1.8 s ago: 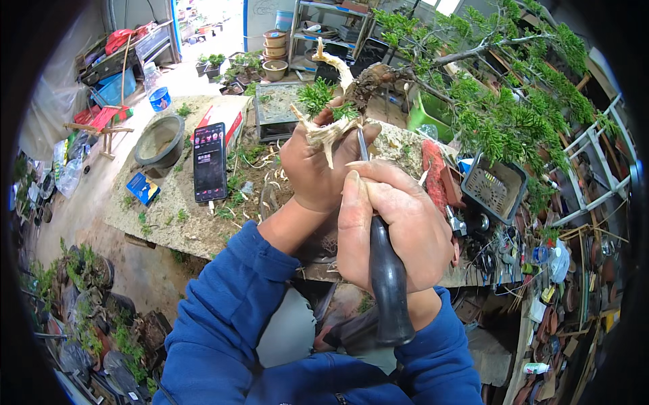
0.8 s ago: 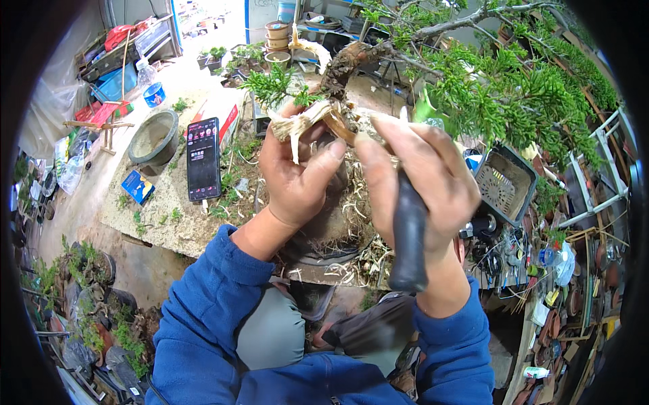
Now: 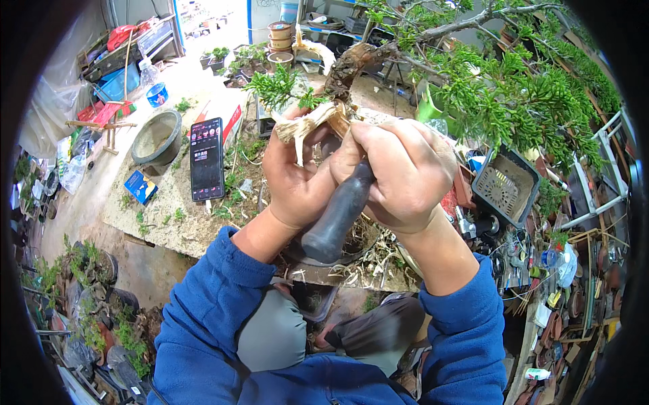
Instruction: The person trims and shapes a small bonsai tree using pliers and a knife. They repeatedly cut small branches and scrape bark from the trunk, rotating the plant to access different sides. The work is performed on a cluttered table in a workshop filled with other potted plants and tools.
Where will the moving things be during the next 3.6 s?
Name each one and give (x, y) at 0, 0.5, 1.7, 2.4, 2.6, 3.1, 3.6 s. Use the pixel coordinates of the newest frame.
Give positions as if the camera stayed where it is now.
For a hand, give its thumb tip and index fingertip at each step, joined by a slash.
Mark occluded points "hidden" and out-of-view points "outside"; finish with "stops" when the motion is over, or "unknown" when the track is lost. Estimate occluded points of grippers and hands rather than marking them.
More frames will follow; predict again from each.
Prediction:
bonsai tree with root ball: (340, 106) (343, 112) (334, 151) (338, 165) (343, 170) (352, 176) (360, 172)
black-handled carving knife: (350, 197) (372, 215) (428, 245) (427, 273) (433, 261) (403, 259) (399, 251)
left hand: (345, 153)/(304, 102) (340, 154)/(304, 100) (324, 133)/(320, 92) (349, 131)/(352, 110) (358, 135)/(352, 120) (379, 125)/(360, 106) (393, 133)/(374, 125)
right hand: (353, 146)/(361, 129) (358, 162)/(373, 151) (447, 306)/(413, 228) (432, 288)/(417, 249) (421, 334)/(433, 229) (398, 279)/(418, 219) (402, 247)/(395, 218)

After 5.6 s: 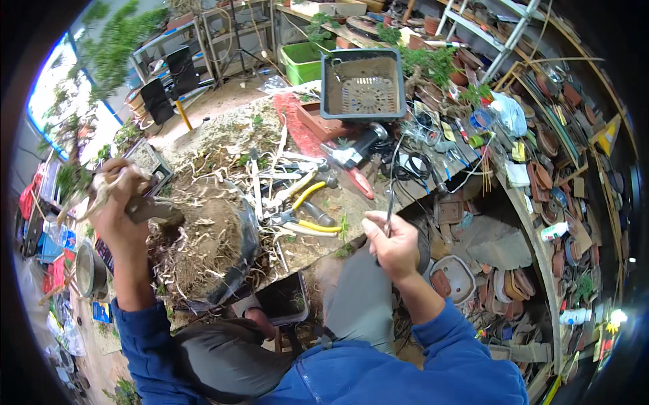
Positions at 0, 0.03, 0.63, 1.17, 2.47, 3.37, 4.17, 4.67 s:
bonsai tree with root ball: (142, 210) (144, 209) (139, 183) (144, 195) hidden (138, 178) (138, 174) (131, 180)
black-handled carving knife: (388, 221) (387, 214) (328, 125) (282, 240) (535, 179) hidden (273, 240) (272, 212)
shallow terracotta pot: hidden hidden hidden hidden hidden (475, 169) (235, 272) (240, 272)
left hand: (125, 178)/(125, 166) (127, 178)/(129, 169) (148, 135)/(148, 140) (132, 150)/(140, 152) (112, 175)/(115, 157) (127, 135)/(136, 139) (134, 128)/(147, 137) (119, 153)/(124, 153)
right hand: (365, 226)/(365, 217) (365, 218)/(365, 208) (327, 129)/(337, 124) (251, 217)/(250, 206) (527, 176)/(528, 173) (504, 190)/(481, 174) (256, 239)/(257, 223) (262, 198)/(252, 186)

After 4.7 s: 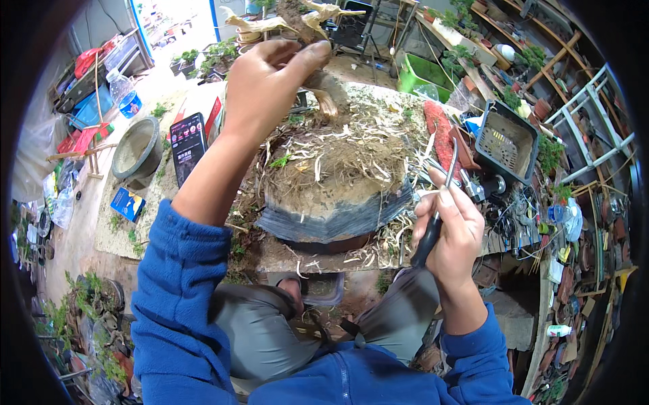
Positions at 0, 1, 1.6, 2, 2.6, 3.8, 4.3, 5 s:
bonsai tree with root ball: (316, 83) (313, 72) (313, 72) (313, 72) (313, 72) (307, 62) (310, 72) (307, 67)
yellow-handled pliers: (432, 220) (433, 222) (448, 216) (468, 129) (398, 36) (370, 38) (374, 48) (381, 50)
left hand: (318, 46)/(299, 51) (295, 141)/(295, 137) (278, 97)/(277, 113) (433, 204)/(425, 149) (307, 60)/(286, 36) (366, 21)/(335, 24) (367, 26)/(337, 25) (361, 39)/(325, 22)
right hand: (446, 192)/(427, 174) (423, 216)/(420, 195) (444, 207)/(440, 195) (499, 112)/(493, 72) (420, 41)/(364, 30) (372, 45)/(373, 76) (380, 59)/(387, 80) (379, 61)/(372, 35)

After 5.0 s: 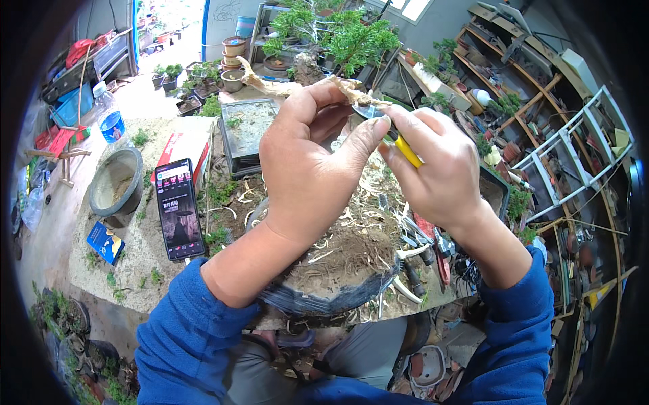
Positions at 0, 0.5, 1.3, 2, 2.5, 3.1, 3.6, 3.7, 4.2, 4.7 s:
bonsai tree with root ball: (319, 142) (320, 141) (324, 146) (330, 158) (332, 158) (337, 150) (331, 150) (333, 148) (332, 147) (324, 152)
yellow-handled pliers: (401, 145) (394, 138) (363, 149) (366, 159) (373, 175) (404, 158) (397, 155) (394, 156) (367, 166) (363, 178)
left hand: (382, 127)/(346, 96) (379, 117)/(346, 94) (356, 123)/(339, 86) (343, 122)/(343, 125) (328, 121)/(330, 137) (392, 129)/(362, 103) (379, 128)/(357, 104) (379, 131)/(358, 102) (363, 130)/(347, 97) (337, 128)/(330, 136)
right hand: (390, 146)/(388, 117) (380, 153)/(373, 161) (374, 154)/(362, 109) (365, 167)/(361, 130) (372, 184)/(364, 149) (403, 168)/(383, 173) (377, 169)/(372, 179) (375, 163)/(373, 144) (369, 173)/(366, 136) (367, 186)/(360, 151)

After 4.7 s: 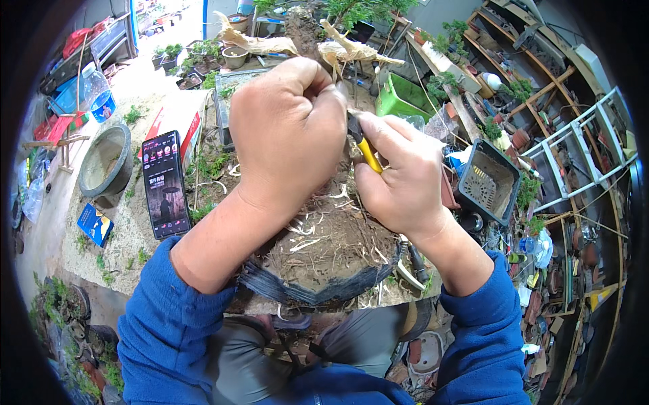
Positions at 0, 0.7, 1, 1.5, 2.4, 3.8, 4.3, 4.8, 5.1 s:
bonsai tree with root ball: (319, 116) (328, 114) (331, 111) (327, 113) (323, 116) (322, 126) (331, 127) stops
yellow-handled pliers: (364, 147) (405, 125) (409, 126) (403, 123) (406, 114) (369, 139) (365, 140) (359, 142) (364, 144)
left hand: (334, 89)/(326, 98) (384, 93)/(352, 50) (396, 89)/(365, 64) (386, 92)/(363, 64) (385, 87)/(363, 51) (339, 73)/(329, 72) (345, 73)/(343, 77) (335, 82)/(331, 89) (341, 80)/(333, 87)
right hand: (369, 157)/(361, 116) (399, 146)/(372, 141) (401, 141)/(372, 144) (379, 145)/(374, 144) (393, 137)/(376, 135) (368, 154)/(361, 111) (367, 155)/(361, 113) (362, 160)/(357, 133) (371, 162)/(356, 119)

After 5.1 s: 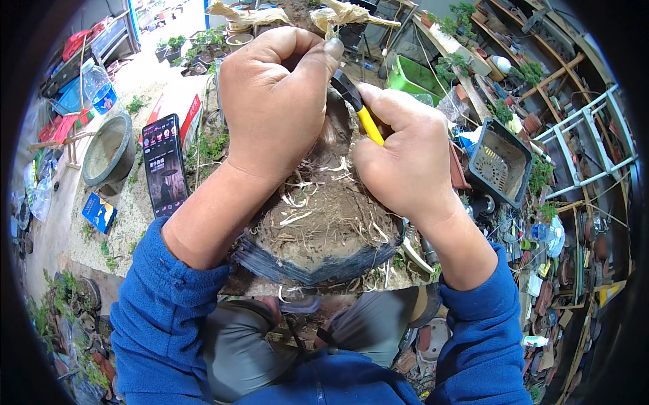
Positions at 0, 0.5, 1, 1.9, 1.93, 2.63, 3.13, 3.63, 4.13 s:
bonsai tree with root ball: (327, 96) (319, 92) (317, 83) (314, 82) (314, 83) (319, 82) (323, 80) stops
yellow-handled pliers: (364, 114) (402, 130) (377, 94) (389, 85) (391, 83) (412, 113) (432, 81) (468, 80) (478, 81)
left hand: (334, 48)/(328, 57) (342, 74)/(329, 82) (351, 48)/(356, 27) (381, 51)/(351, 14) (380, 52)/(350, 14) (354, 55)/(340, 16) (350, 72)/(360, 22) (363, 79)/(378, 33) (356, 89)/(381, 25)
right hand: (372, 133)/(354, 89) (399, 151)/(376, 105) (379, 111)/(338, 97) (372, 83)/(370, 52) (377, 83)/(374, 49) (390, 130)/(378, 73) (424, 76)/(387, 83) (440, 70)/(448, 94) (456, 102)/(446, 113)

